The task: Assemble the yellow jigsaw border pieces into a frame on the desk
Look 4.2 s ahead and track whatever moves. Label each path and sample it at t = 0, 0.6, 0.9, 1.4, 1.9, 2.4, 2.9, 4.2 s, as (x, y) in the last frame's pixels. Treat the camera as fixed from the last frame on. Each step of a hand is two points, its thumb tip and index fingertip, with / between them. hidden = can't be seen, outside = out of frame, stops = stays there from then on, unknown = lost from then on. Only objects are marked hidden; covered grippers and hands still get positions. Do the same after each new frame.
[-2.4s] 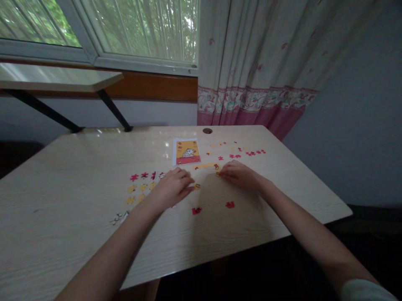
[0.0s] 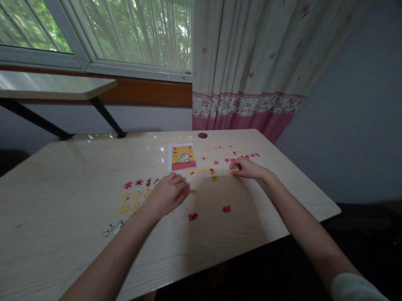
plain yellow jigsaw piece: (231, 171) (215, 154) stops
yellow jigsaw piece with large red patch: (234, 153) (234, 153) (234, 153) (234, 153) (234, 153) (234, 153) (234, 153) (216, 157)
right hand: (233, 174)/(232, 171) (216, 156)/(215, 155) (215, 154)/(212, 155) (206, 160)/(204, 158) (208, 162)/(206, 159) (226, 150)/(225, 150) (241, 148)/(241, 149) (217, 160)/(216, 157)

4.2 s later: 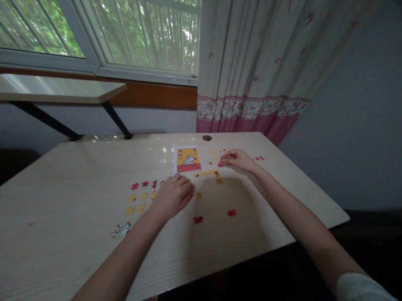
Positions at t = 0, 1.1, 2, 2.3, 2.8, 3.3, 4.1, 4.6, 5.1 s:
yellow jigsaw piece with large red patch: (221, 160) (201, 179) (198, 180) (198, 178) (198, 178) (198, 178) (236, 156) (239, 156) hidden
left hand: (193, 190)/(192, 191) (197, 181)/(198, 177) (195, 184)/(194, 178) (191, 183)/(192, 179) (192, 185)/(195, 181) (192, 185)/(195, 180) (188, 184)/(190, 181) stops
right hand: (222, 162)/(220, 160) (203, 178)/(205, 176) (202, 181)/(202, 182) (202, 179)/(202, 179) (203, 178)/(203, 179) (202, 178)/(202, 178) (240, 156)/(240, 157) (243, 154)/(242, 155) (232, 148)/(229, 148)

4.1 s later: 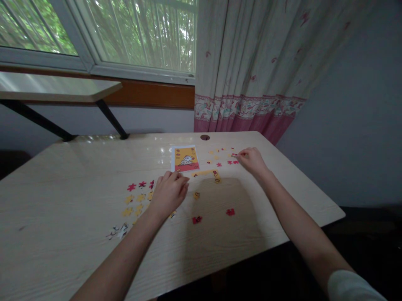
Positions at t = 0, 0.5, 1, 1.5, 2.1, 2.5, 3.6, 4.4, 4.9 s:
yellow jigsaw piece with red tip: (222, 149) (222, 149) (222, 149) (221, 149) (219, 153) (201, 180) (190, 182) stops
left hand: (186, 184)/(188, 181) (186, 184)/(188, 180) (185, 184)/(187, 183) (186, 184)/(187, 183) (187, 184)/(191, 183) (199, 184)/(198, 177) (190, 183)/(189, 181) (191, 186)/(193, 184) (191, 187)/(192, 185)
right hand: (238, 155)/(238, 157) (241, 154)/(240, 155) (230, 148)/(227, 147) (224, 151)/(221, 149) (219, 154)/(218, 154) (203, 178)/(205, 176) (209, 178)/(205, 175) (204, 185)/(197, 184) (204, 186)/(198, 184)

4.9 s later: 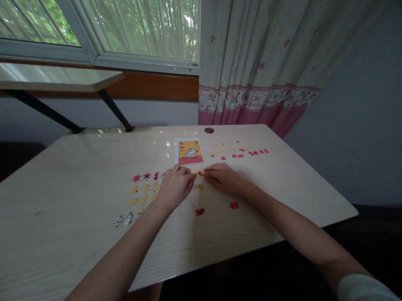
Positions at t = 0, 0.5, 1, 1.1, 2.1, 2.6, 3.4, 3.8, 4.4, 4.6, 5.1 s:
right hand: (207, 179)/(201, 176) (207, 179)/(202, 177) (221, 169)/(216, 167) (224, 169)/(219, 166) stops

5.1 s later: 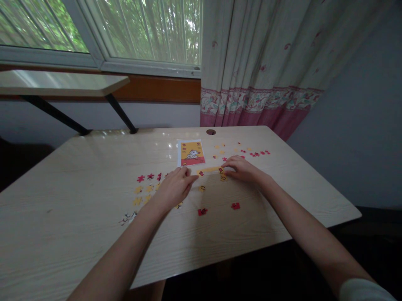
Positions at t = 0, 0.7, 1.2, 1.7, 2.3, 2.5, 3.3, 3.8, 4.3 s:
right hand: (225, 172)/(221, 169) (225, 145)/(228, 146) (229, 146)/(226, 146) (229, 146)/(226, 146) (245, 144)/(242, 143) (248, 145)/(245, 145) (238, 153)/(235, 152) (233, 153)/(232, 152) (237, 150)/(234, 150)

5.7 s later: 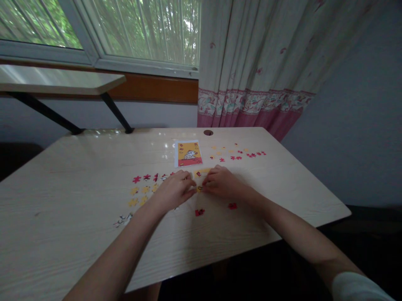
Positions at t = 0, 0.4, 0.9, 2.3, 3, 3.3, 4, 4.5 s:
yellow jigsaw piece with dark oval marking: (199, 189) (199, 189) (199, 189) (215, 189) stops
yellow jigsaw piece with red spot: (212, 158) (212, 158) (212, 158) (212, 158) (212, 158) (212, 158) (213, 158) (207, 165)
left hand: (194, 190)/(196, 188) (195, 190)/(197, 188) (194, 190)/(196, 190) (196, 189)/(195, 187) (192, 184)/(191, 185) (191, 183)/(191, 185) (191, 183)/(192, 184) (193, 177)/(195, 177)
right hand: (204, 189)/(204, 187) (203, 190)/(200, 191) (203, 190)/(200, 190) (215, 193)/(215, 191) (219, 166)/(220, 168) (210, 157)/(215, 157) (215, 161)/(214, 160) (208, 164)/(209, 161)

